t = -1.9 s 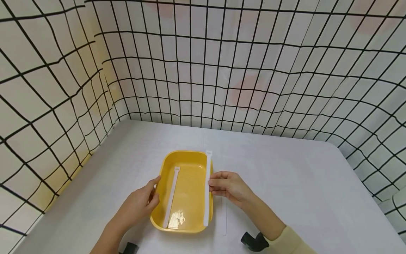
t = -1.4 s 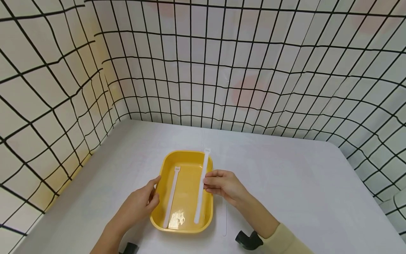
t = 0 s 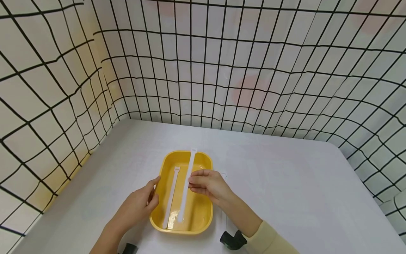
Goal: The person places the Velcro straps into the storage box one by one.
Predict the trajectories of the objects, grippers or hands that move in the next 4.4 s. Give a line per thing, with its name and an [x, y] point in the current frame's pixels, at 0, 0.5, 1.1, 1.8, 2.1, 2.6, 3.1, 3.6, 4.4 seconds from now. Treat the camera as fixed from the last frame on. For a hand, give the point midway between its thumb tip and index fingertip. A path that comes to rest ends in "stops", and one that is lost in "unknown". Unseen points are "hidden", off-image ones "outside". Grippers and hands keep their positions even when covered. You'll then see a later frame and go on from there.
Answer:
white Velcro strap: [187, 186] [183, 184] [178, 188] [176, 192] [177, 193] [179, 193] [178, 196] stops
right hand: [192, 178] [189, 176] [183, 179] [181, 183] [181, 184] [184, 186] [183, 189] stops

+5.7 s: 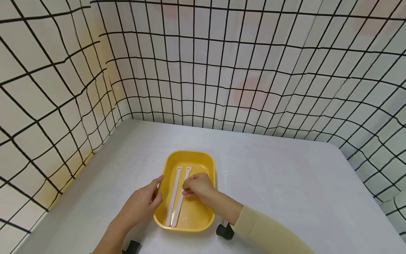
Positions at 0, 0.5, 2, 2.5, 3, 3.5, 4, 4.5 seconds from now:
right hand: [186, 184] [188, 182] [204, 197] [216, 193] [228, 185] [235, 182] [233, 186] [231, 189]

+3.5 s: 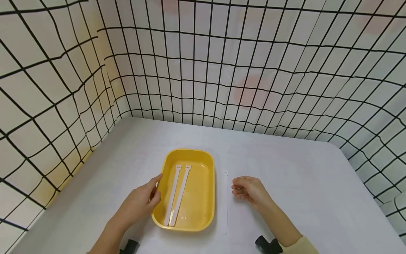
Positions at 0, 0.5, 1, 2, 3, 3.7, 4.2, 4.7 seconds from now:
white Velcro strap: [225, 202] [225, 202] [225, 202] [225, 202] [227, 201] [228, 195] [229, 184] [223, 182]
right hand: [235, 181] [232, 186] [231, 188] [228, 190] [228, 186] [231, 180] [233, 169] [227, 168]

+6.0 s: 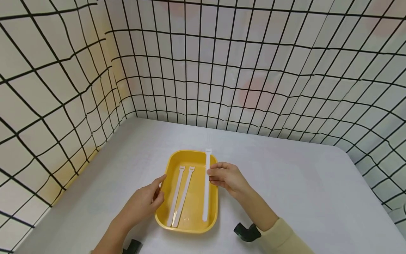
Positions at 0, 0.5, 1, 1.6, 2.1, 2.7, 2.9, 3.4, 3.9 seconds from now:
white Velcro strap: [207, 186] [198, 187] [191, 188] [187, 189] [187, 191] [191, 192] [192, 195] [193, 197] hidden
right hand: [211, 170] [204, 172] [196, 173] [193, 174] [192, 177] [198, 182] stops

